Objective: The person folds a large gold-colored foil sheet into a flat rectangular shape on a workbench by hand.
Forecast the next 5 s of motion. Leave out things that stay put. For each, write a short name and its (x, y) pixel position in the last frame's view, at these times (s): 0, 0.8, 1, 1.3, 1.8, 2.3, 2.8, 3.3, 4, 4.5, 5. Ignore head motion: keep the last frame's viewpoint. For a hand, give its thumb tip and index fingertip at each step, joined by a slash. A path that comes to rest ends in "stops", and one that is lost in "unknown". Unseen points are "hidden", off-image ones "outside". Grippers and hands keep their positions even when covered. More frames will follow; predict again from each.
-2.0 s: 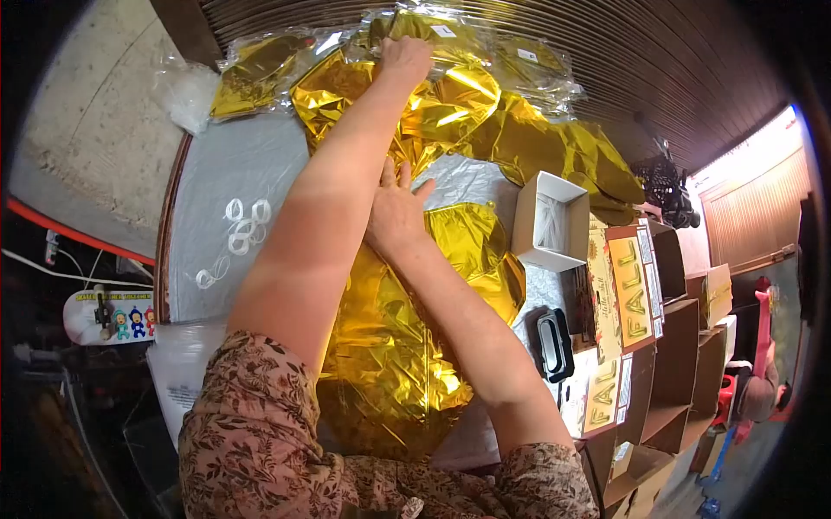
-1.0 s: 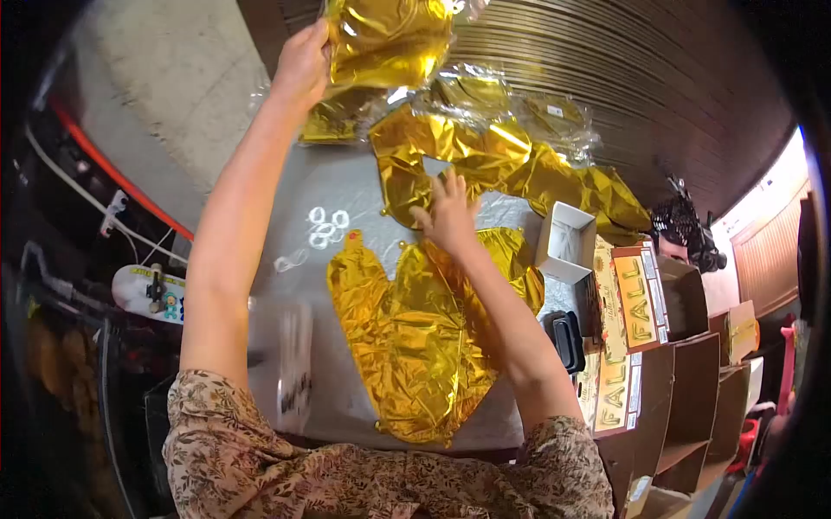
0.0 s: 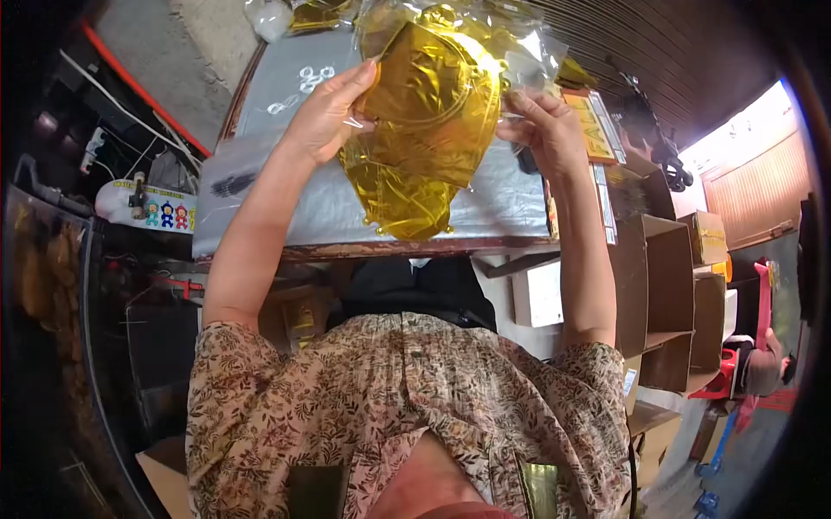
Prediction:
clear plastic bag with L label: (441, 93) (437, 115) (435, 113) (364, 102) (349, 98) (408, 78) (417, 82) (420, 126) (376, 177) (362, 209) (360, 214)
stack of gold foil L balloons: (426, 104) (427, 116) (426, 115) (368, 108) (369, 93) (420, 74) (424, 76) (414, 140) (377, 189) (358, 219) (356, 227)
left hand: (368, 69)/(386, 69) (360, 63)/(394, 62) (356, 64)/(383, 62) (332, 40)/(356, 26) (301, 48)/(372, 22) (320, 52)/(345, 48) (320, 58)/(343, 57) (325, 76)/(347, 81) (336, 121)/(355, 124) (384, 151)/(387, 160) (390, 137)/(389, 154)
right hand: (519, 94)/(506, 94) (525, 100)/(516, 110) (525, 93)/(510, 100) (438, 129)/(421, 108) (430, 107)/(422, 107) (489, 89)/(479, 76) (506, 80)/(485, 73) (558, 82)/(484, 75) (439, 225)/(428, 206) (423, 146)/(420, 118) (416, 145)/(410, 139)

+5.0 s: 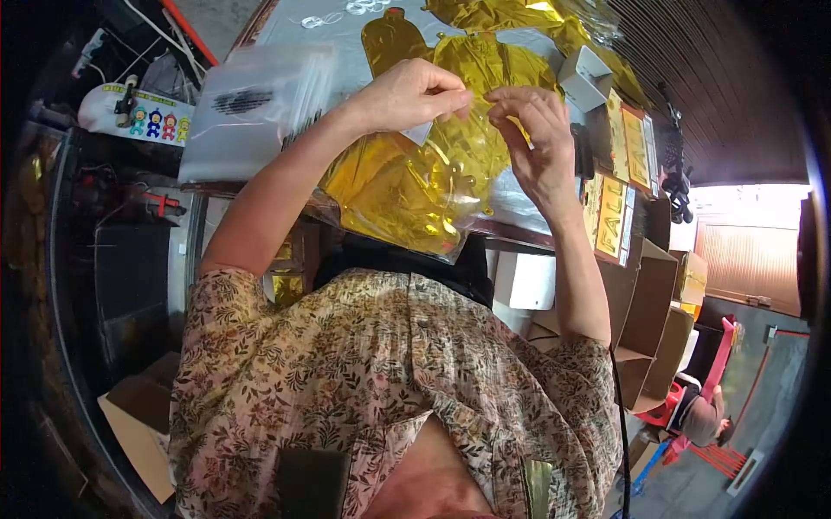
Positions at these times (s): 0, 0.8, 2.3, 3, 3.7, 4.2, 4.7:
clear plastic bag with L label: (409, 175) (396, 181) (411, 177) (404, 167) (414, 145) (337, 119) (165, 205)
stack of gold foil L balloons: (400, 188) (388, 190) (396, 197) (395, 189) (409, 172) (441, 117) outside
left hand: (468, 98)/(456, 115) (459, 92)/(452, 109) (432, 99)/(431, 95) (412, 86)/(416, 90) (309, 39)/(324, 29) (237, 79)/(258, 61) (110, 249)/(110, 235)
right hand: (500, 120)/(499, 111) (476, 166)/(484, 156) (505, 220)/(493, 201) (453, 174)/(457, 153) (440, 175)/(457, 170) (509, 109)/(505, 94) unknown

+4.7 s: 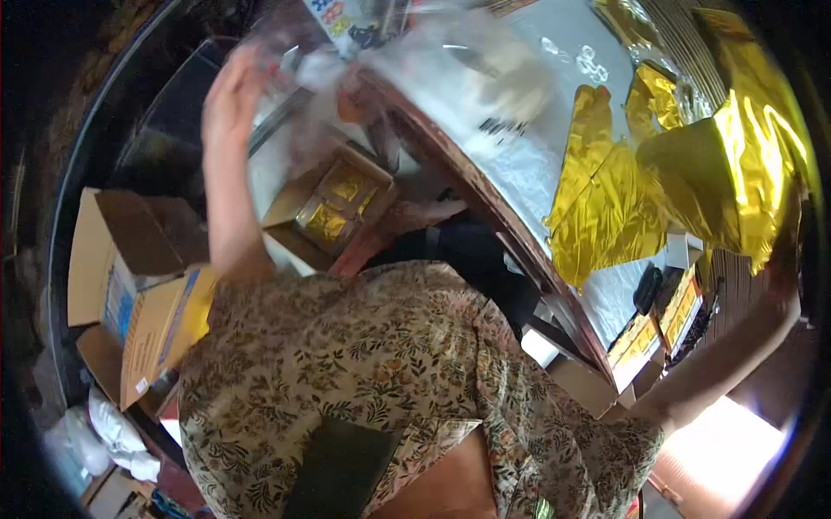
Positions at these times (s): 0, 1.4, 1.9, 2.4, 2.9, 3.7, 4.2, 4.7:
stack of gold foil L balloons: (734, 169) (631, 203) (695, 152) (711, 141) (714, 124) (707, 282) (671, 100) (563, 4)
left hand: (237, 60)/(246, 49) (666, 197)/(700, 206) (707, 30)/(711, 36) (702, 18)/(714, 46) unknown

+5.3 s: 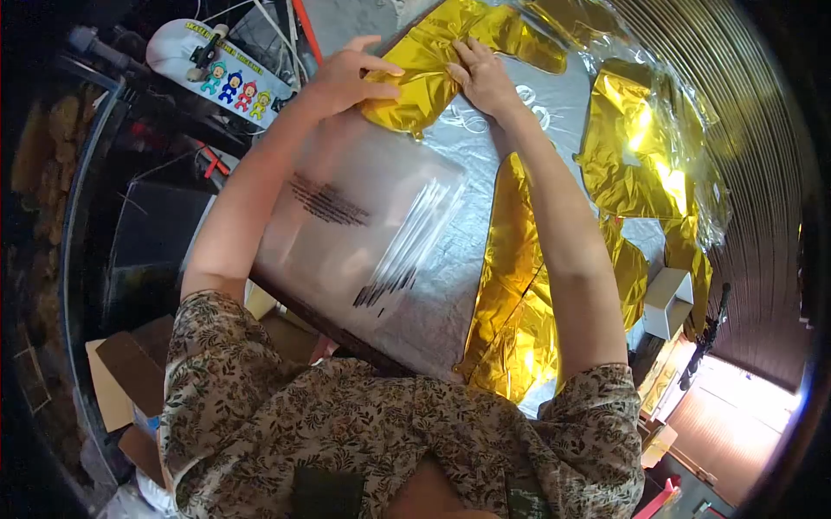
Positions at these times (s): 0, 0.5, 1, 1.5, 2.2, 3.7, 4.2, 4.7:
stack of gold foil L balloons: (435, 54) (431, 59) (447, 51) (444, 59) (451, 45) (513, 20) stops
left hand: (389, 87)/(392, 67) (387, 93)/(390, 84) (407, 107)/(406, 66) (406, 106)/(405, 63) (397, 98)/(400, 81) (417, 70)/(412, 68) (443, 37)/(435, 43) (438, 39)/(435, 29)
right hand: (447, 66)/(454, 40) (446, 60)/(458, 34) (519, 28)/(530, 22) (503, 25)/(521, 30) (477, 40)/(486, 18) (453, 56)/(450, 73) (451, 58)/(448, 60) (452, 58)/(447, 56)

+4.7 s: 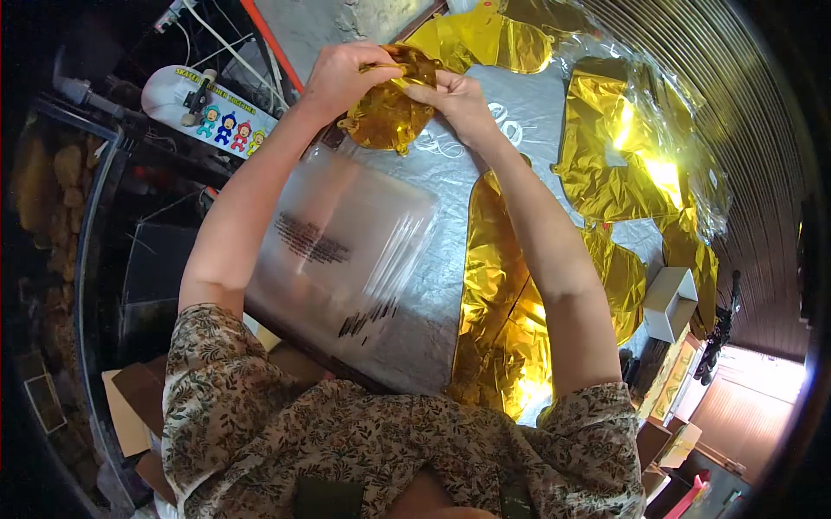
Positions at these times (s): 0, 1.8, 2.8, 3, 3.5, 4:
gold foil L balloon: (396, 97) hidden (645, 316) (686, 342) (613, 353) (536, 381)
gold foil L balloon: hidden hidden (644, 307) (686, 336) (613, 338) (542, 357)
left hand: (394, 72)/(391, 62) (644, 183)/(650, 237) (566, 188)/(555, 192) (529, 286)/(511, 271) (498, 381)/(506, 353) (493, 383)/(480, 366)
right hand: (413, 88)/(408, 85) (795, 198)/(775, 169) (689, 351)/(686, 327) (722, 394)/(731, 372) (627, 370)/(625, 352) (577, 357)/(570, 350)

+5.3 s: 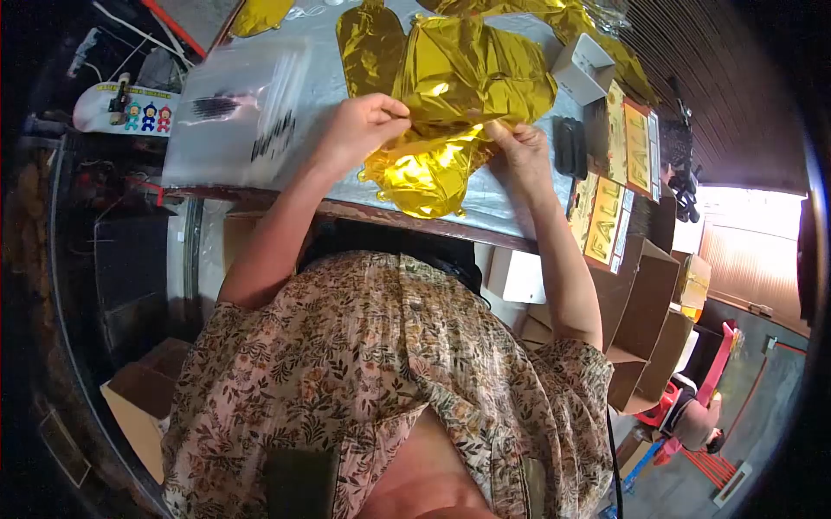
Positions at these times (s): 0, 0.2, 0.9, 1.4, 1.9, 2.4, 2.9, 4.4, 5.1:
gold foil L balloon: (441, 136) (435, 135) (424, 91) stops
gold foil L balloon: (457, 110) (496, 71) outside outside (390, 26) outside outside outside outside
gold foil A balloon: (500, 6) (500, 6) (500, 6) (500, 6) (500, 6) (500, 6) (500, 6) outside outside
left hand: (405, 124)/(405, 117) (402, 135)/(400, 124) (489, 64)/(493, 56) outside outside outside outside outside outside
right hand: (489, 124)/(482, 122) (535, 74)/(523, 78) outside outside (362, 54)/(371, 5) (448, 52)/(473, 36) (453, 52)/(477, 31) (465, 105)/(489, 79) (464, 107)/(490, 75)

